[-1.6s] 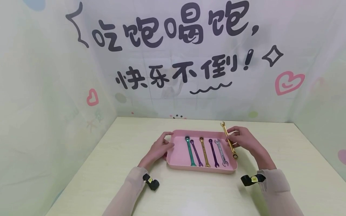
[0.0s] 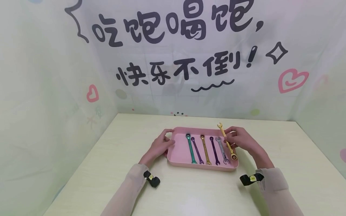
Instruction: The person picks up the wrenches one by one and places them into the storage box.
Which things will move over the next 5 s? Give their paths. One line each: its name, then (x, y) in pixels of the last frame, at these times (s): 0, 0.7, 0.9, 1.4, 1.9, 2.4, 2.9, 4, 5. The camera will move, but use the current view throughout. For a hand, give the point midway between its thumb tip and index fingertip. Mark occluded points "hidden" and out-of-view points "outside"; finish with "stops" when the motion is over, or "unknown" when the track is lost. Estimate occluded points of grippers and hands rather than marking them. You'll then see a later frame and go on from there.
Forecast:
large gold ratchet wrench: (227, 141) (227, 141) (226, 141) (225, 141) (225, 141) (225, 142) (225, 142) (221, 143) (220, 145)
right hand: (219, 136) (218, 135) (217, 135) (216, 135) (216, 135) (215, 135) (215, 136) (212, 138) (211, 139)

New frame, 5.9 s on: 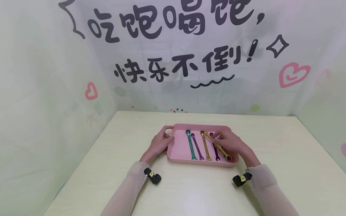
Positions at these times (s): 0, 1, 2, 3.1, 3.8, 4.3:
large gold ratchet wrench: (217, 145) (217, 145) (213, 146) (186, 147) (183, 147) (179, 145)
right hand: (208, 139) (208, 141) (203, 142) (182, 146) (180, 154) (178, 152)

